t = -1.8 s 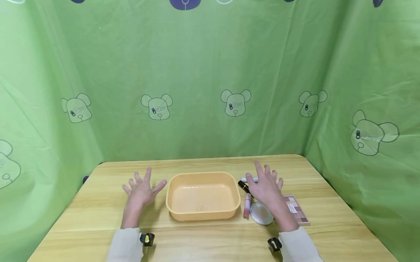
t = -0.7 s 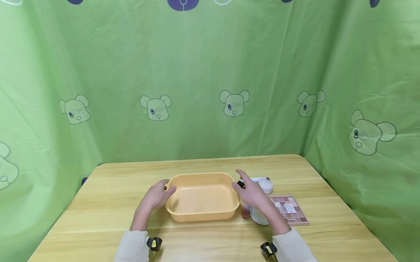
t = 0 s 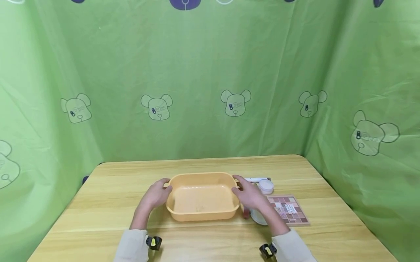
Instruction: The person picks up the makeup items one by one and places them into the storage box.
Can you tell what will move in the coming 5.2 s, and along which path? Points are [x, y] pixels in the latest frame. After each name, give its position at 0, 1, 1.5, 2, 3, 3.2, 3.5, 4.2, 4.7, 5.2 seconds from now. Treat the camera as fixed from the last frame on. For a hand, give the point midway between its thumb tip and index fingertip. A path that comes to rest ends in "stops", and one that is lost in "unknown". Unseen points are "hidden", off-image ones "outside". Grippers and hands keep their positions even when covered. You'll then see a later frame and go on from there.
right hand: [244, 180] [244, 180] [244, 180] [245, 181] [246, 181] [246, 181] [246, 181] [251, 178] [259, 177] [270, 176]

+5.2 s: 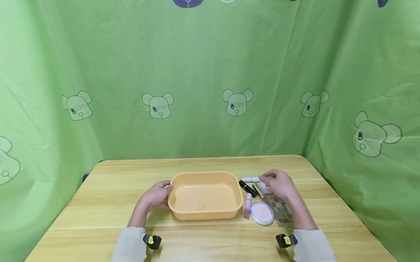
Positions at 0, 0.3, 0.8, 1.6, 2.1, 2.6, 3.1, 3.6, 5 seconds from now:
right hand: [271, 176] [280, 176] [287, 177] [293, 186] [293, 197] [293, 198] [294, 198] [291, 201] [294, 188]

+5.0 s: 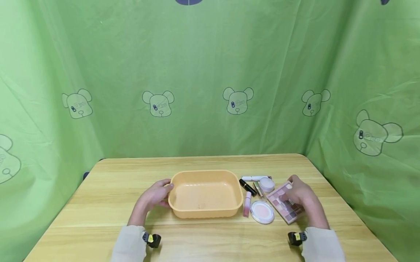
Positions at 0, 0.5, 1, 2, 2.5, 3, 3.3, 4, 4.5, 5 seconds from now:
pink eyeshadow palette: [287, 202] [290, 199] [288, 197] [288, 195] [286, 192] [279, 187] [271, 187] [266, 185] [264, 181] [261, 174]
right hand: [295, 187] [298, 180] [302, 183] [301, 179] [300, 175] [295, 175] [287, 175] [279, 173] [279, 171] [279, 165]

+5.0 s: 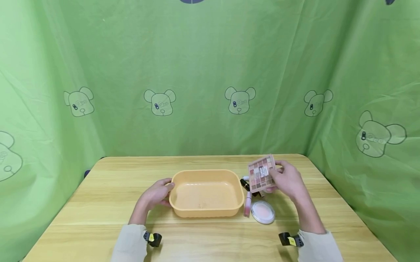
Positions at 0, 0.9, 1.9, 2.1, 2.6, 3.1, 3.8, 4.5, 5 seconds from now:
pink eyeshadow palette: [262, 174] [237, 179] [218, 189] [216, 190] [211, 192] [208, 193] [198, 193] [191, 194] [191, 194]
right hand: [281, 165] [254, 169] [233, 179] [230, 181] [226, 185] [224, 184] [217, 188] [211, 188] [211, 188]

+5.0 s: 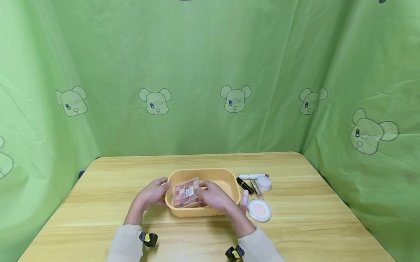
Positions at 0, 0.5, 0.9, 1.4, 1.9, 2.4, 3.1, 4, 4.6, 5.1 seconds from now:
right hand: [207, 187] [209, 187] [208, 190] [209, 188] [209, 186] [213, 183] [222, 177] [245, 169] [251, 176] [256, 189]

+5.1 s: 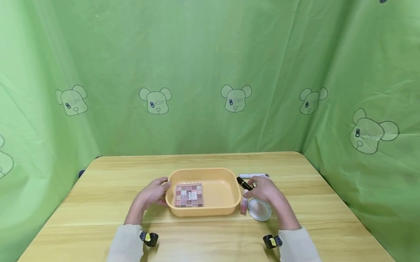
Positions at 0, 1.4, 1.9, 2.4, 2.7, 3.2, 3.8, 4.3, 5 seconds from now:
round white blush compact: [260, 210] [260, 210] [260, 209] [260, 209] [259, 210] [259, 209] [260, 209] [264, 207] [260, 196]
right hand: [256, 189] [266, 203] [266, 202] [267, 202] [267, 200] [262, 200] [262, 204] [267, 199] [263, 188]

